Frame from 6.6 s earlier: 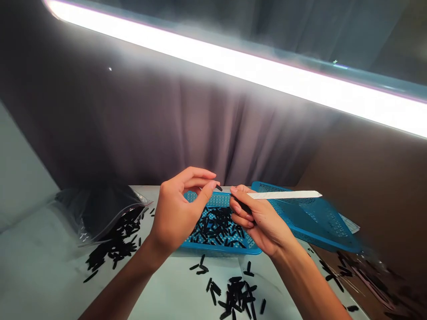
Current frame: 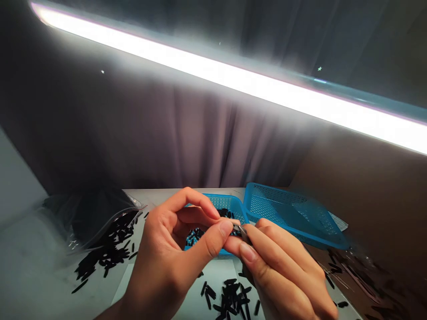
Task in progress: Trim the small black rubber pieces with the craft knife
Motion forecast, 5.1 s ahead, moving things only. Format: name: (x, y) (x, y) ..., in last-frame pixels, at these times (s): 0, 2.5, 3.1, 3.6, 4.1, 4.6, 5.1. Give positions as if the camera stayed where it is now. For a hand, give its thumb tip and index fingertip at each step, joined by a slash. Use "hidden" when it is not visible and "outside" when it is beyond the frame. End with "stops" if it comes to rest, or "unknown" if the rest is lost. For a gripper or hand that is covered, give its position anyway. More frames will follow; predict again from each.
craft knife with long white handle: (257, 271) (268, 283) (260, 284) stops
small black rubber piece: (236, 229) (229, 216) (228, 217) (230, 221) (234, 223) stops
left hand: (234, 221)/(212, 225) (235, 202)/(236, 205) (234, 202)/(238, 207) (232, 201)/(247, 216) (231, 206)/(248, 244) (233, 206)/(252, 237) (230, 208)/(255, 241)
right hand: (243, 240)/(236, 255) (244, 242)/(229, 251) (230, 234)/(224, 245) unknown

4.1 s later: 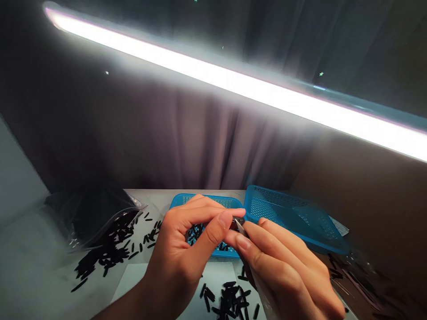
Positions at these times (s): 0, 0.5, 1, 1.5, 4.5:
left hand: (232, 207)/(248, 245) (233, 208)/(251, 238) (230, 210)/(255, 243) (230, 212)/(255, 239) (230, 211)/(245, 241)
right hand: (243, 239)/(228, 242) (232, 247)/(228, 242) (235, 242)/(223, 247) (244, 250)/(233, 252) (232, 241)/(225, 257)

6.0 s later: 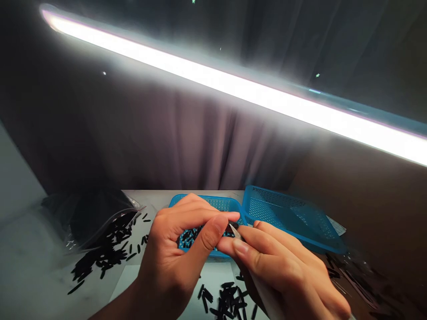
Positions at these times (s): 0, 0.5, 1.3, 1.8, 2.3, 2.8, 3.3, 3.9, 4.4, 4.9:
craft knife with long white handle: hidden hidden (251, 278) (257, 282) (265, 284) (275, 287) (280, 285) (327, 250) (311, 255) (307, 251)
small black rubber piece: (230, 228) (228, 227) (230, 228) (231, 225) (232, 226) (233, 224) (228, 214) (227, 208) (230, 206) (225, 204)
bunch of black rubber pieces: hidden hidden hidden hidden hidden hidden hidden (266, 231) (273, 237) (261, 228)
left hand: (225, 215)/(251, 224) (224, 213)/(239, 253) (224, 214)/(245, 230) (227, 213)/(245, 245) (228, 214)/(248, 219) (228, 217)/(249, 219) (221, 205)/(243, 209) (219, 200)/(228, 200) (219, 200)/(228, 201) (217, 205)/(227, 206)

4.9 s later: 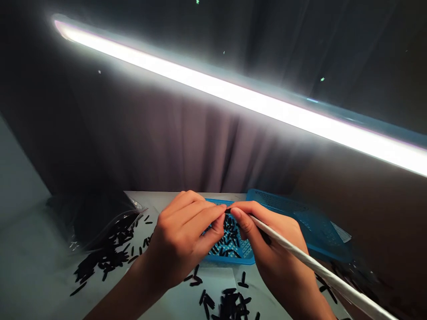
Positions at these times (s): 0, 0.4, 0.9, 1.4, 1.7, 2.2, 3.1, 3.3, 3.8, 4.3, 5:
craft knife with long white handle: (311, 263) (296, 218) (268, 203) (262, 242) (266, 237) (314, 230) (295, 276) (294, 279) (294, 276) (297, 275) (299, 276)
small black rubber piece: (228, 211) (219, 201) hidden hidden hidden hidden hidden hidden hidden hidden hidden
bunch of black rubber pieces: (264, 236) (247, 213) (230, 219) (232, 245) (227, 228) (230, 245) (254, 243) (254, 245) (253, 245) (255, 243) (256, 244)
left hand: (219, 211)/(230, 213) (218, 201)/(222, 201) (223, 211)/(228, 211) (216, 212)/(220, 219) (212, 211)/(218, 210) (208, 220)/(217, 214) (213, 223)/(215, 216) (215, 224)/(217, 220) (218, 224)/(217, 221) (213, 220)/(215, 218) (211, 220)/(212, 218)
right hand: (234, 205)/(224, 220) (224, 195)/(222, 212) (219, 193)/(216, 210) (225, 205)/(223, 227) (228, 189)/(221, 210) (231, 198)/(217, 249) (221, 223)/(218, 218) (219, 226)/(217, 214) (219, 224)/(215, 217) (220, 225)/(221, 216) (219, 223)/(218, 223)

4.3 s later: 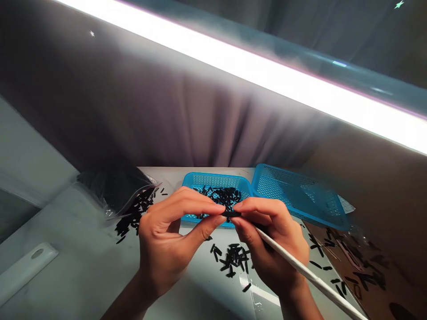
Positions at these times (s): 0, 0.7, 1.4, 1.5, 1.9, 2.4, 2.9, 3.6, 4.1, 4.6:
craft knife with long white handle: (301, 268) (302, 270) (302, 268) (303, 267) (338, 241) (305, 223) (332, 243) (299, 274) stops
small black rubber piece: (231, 214) (231, 215) (232, 218) (232, 219) (217, 192) hidden hidden hidden hidden hidden
bunch of black rubber pieces: (263, 236) (264, 236) (267, 235) (267, 236) (259, 215) (235, 213) (243, 221) hidden hidden hidden
left hand: (223, 211)/(226, 214) (222, 213)/(223, 213) (223, 213)/(222, 221) (222, 212)/(221, 221) (205, 187)/(207, 198) (228, 209)/(232, 208) (215, 195)/(217, 199) (217, 205)/(220, 205) (215, 204)/(220, 208) (218, 207)/(221, 211)
right hand: (230, 215)/(231, 209) (229, 214)/(228, 214) (233, 217)/(227, 218) (234, 216)/(228, 219) (264, 184)/(243, 204) (240, 181)/(225, 202) (234, 191)/(219, 200) (227, 208)/(222, 204) (227, 208)/(228, 203) (230, 209)/(229, 204)

